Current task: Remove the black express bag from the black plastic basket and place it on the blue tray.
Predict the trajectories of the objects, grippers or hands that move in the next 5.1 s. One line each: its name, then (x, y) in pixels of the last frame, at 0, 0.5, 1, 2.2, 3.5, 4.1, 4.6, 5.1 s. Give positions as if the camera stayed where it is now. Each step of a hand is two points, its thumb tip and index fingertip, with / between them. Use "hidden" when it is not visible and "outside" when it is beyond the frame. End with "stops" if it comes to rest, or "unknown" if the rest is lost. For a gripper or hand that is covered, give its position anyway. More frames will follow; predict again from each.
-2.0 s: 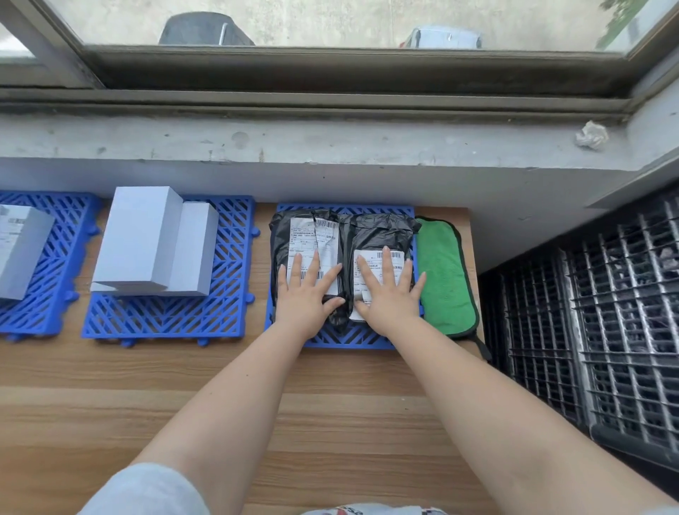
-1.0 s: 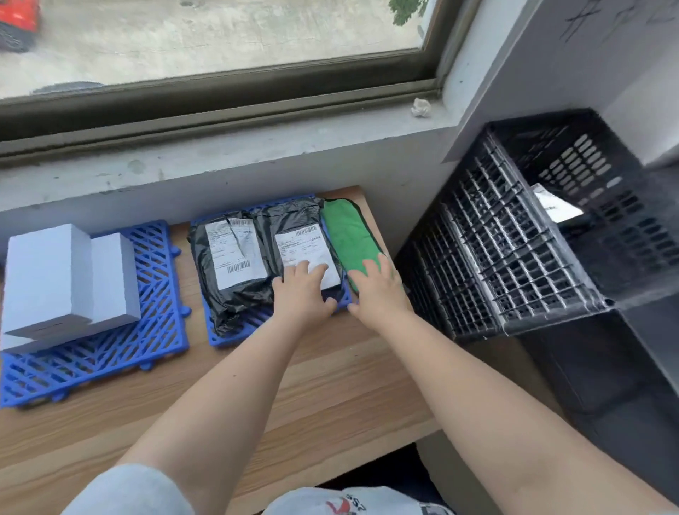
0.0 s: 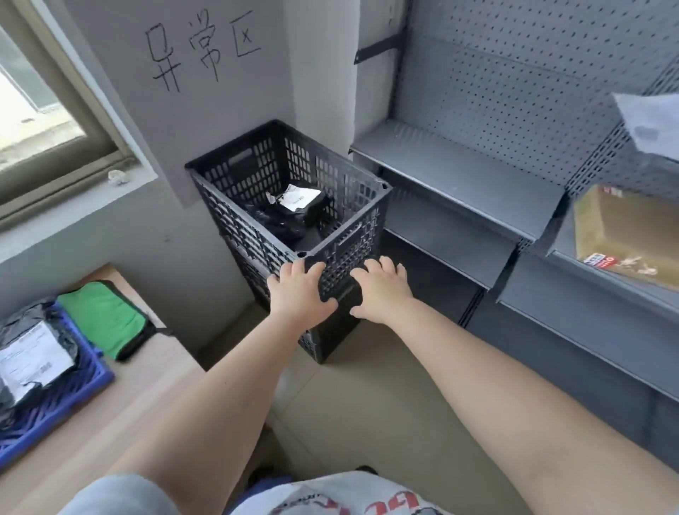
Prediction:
black express bag with peeling label: (300, 202) (300, 202) (300, 202) (301, 196) (279, 169) (253, 163) (234, 191) (171, 324)
left hand: (335, 299)/(321, 262) (369, 246)/(355, 217) (314, 193)/(298, 176) (297, 204)/(283, 205) (278, 168)/(269, 183) (260, 170)/(254, 177) (238, 210)/(236, 215) (182, 384)/(185, 370)
right hand: (350, 309)/(353, 272) (378, 257)/(391, 236) (332, 196)/(331, 179) (323, 209)/(304, 194) (293, 158)/(291, 150) (286, 164)/(274, 155) (270, 189)/(255, 182) (221, 305)/(199, 295)

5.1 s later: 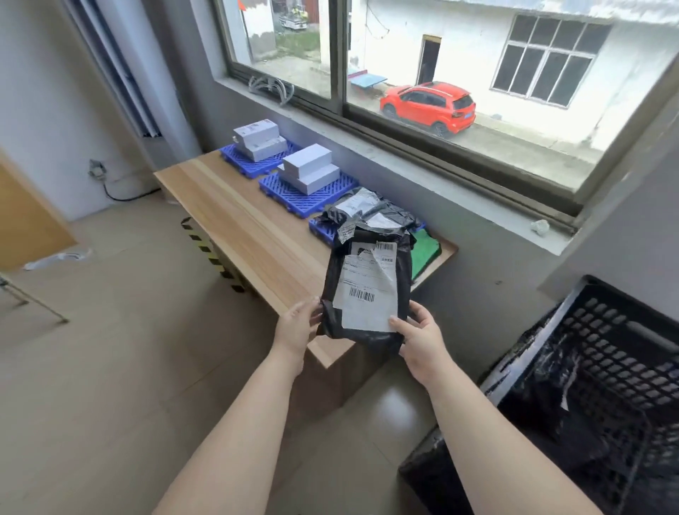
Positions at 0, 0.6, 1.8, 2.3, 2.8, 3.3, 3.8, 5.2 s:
black express bag with peeling label: (367, 286) (252, 268) (311, 198) (356, 205) (355, 212) (354, 204) (353, 198) (353, 198)
left hand: (318, 300)/(328, 299) (215, 302)/(208, 290) (283, 201)/(284, 197) (327, 190)/(330, 190) (329, 187)/(331, 197) (331, 178)/(338, 174) (338, 208)/(352, 201) (417, 496)/(474, 486)
right hand: (388, 320)/(399, 303) (257, 298)/(263, 285) (310, 203)/(317, 194) (346, 205)/(357, 204) (347, 213)/(355, 210) (347, 202)/(359, 195) (353, 223)/(367, 212) outside

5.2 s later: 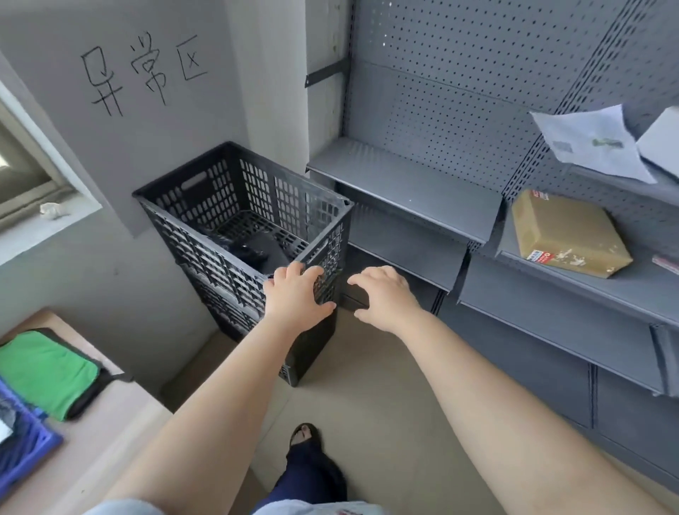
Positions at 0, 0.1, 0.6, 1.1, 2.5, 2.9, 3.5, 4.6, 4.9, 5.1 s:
crinkled black express bag with split label: (221, 242) (221, 242) (221, 242) (221, 242) (210, 233) (230, 199) (233, 179) (127, 333) (50, 495) outside
left hand: (335, 303)/(320, 269) (323, 278)/(308, 247) (277, 236)/(263, 215) (262, 227)/(239, 217) (225, 225)/(211, 234) (235, 192)/(226, 201) (246, 159)/(226, 180) (177, 357)/(137, 365) outside outside
right hand: (355, 309)/(350, 279) (348, 281)/(341, 252) (289, 219)/(280, 199) (271, 207)/(258, 196) (257, 213)/(251, 213) (244, 172)/(244, 177) (261, 175)/(251, 169) (186, 297)/(159, 286) (124, 436)/(92, 427) outside

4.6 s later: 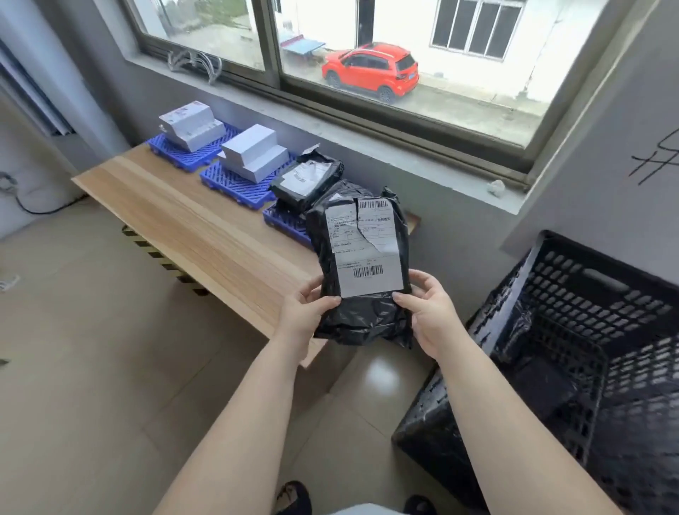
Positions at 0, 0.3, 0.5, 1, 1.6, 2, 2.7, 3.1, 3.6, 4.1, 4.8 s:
crinkled black express bag with split label: (363, 265) (267, 259) (219, 259) (230, 218) (315, 205) (342, 201) stops
left hand: (337, 305)/(331, 278) (229, 290)/(222, 266) (177, 289)/(170, 268) (192, 231)/(189, 215) (282, 205)/(282, 191) (307, 188)/(315, 180) (298, 175)/(309, 171) (313, 185)/(325, 180) (338, 221)/(354, 216) (378, 348)/(407, 330) (505, 396)/(534, 374)
right hand: (393, 299)/(401, 275) (283, 285)/(289, 265) (232, 284)/(237, 265) (240, 234)/(246, 219) (318, 217)/(327, 203) (339, 205)/(348, 199) (325, 207)/(339, 207) (321, 206)/(339, 191) (347, 240)/(367, 224) (386, 379)/(418, 364) (526, 451)/(566, 434)

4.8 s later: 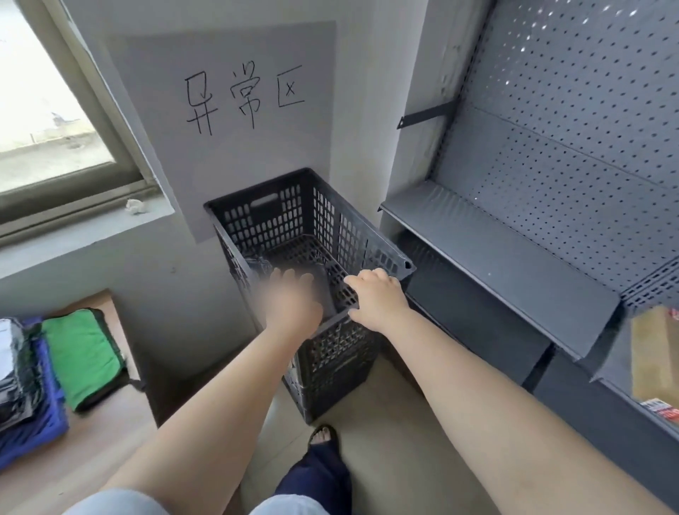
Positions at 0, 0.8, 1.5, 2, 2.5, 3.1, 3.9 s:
flat black express bag with white label: (258, 269) (258, 269) (264, 269) (277, 240) (285, 227) (246, 261) outside
left hand: (314, 301)/(308, 273) (293, 286)/(282, 257) (279, 270)/(259, 254) (282, 233)/(258, 223) (291, 220)/(264, 218) (258, 251)/(221, 255) outside
right hand: (349, 308)/(347, 278) (303, 257)/(297, 241) (301, 256)/(293, 251) (293, 219)/(288, 218) (301, 205)/(302, 207) (257, 230)/(261, 231) outside

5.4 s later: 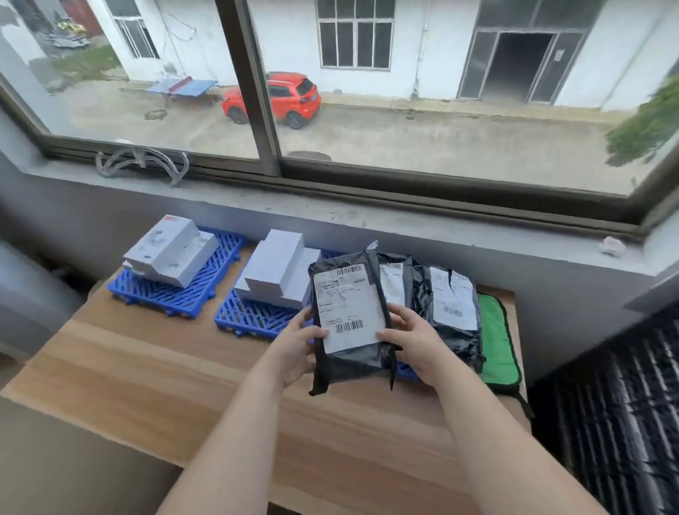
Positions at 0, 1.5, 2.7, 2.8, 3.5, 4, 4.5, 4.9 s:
flat black express bag with white label: (351, 317) (375, 263) hidden hidden hidden hidden hidden hidden
left hand: (325, 337)/(322, 309) (397, 265)/(406, 245) outside outside outside outside outside outside
right hand: (377, 333)/(376, 307) (416, 289)/(425, 260) outside outside outside outside outside outside

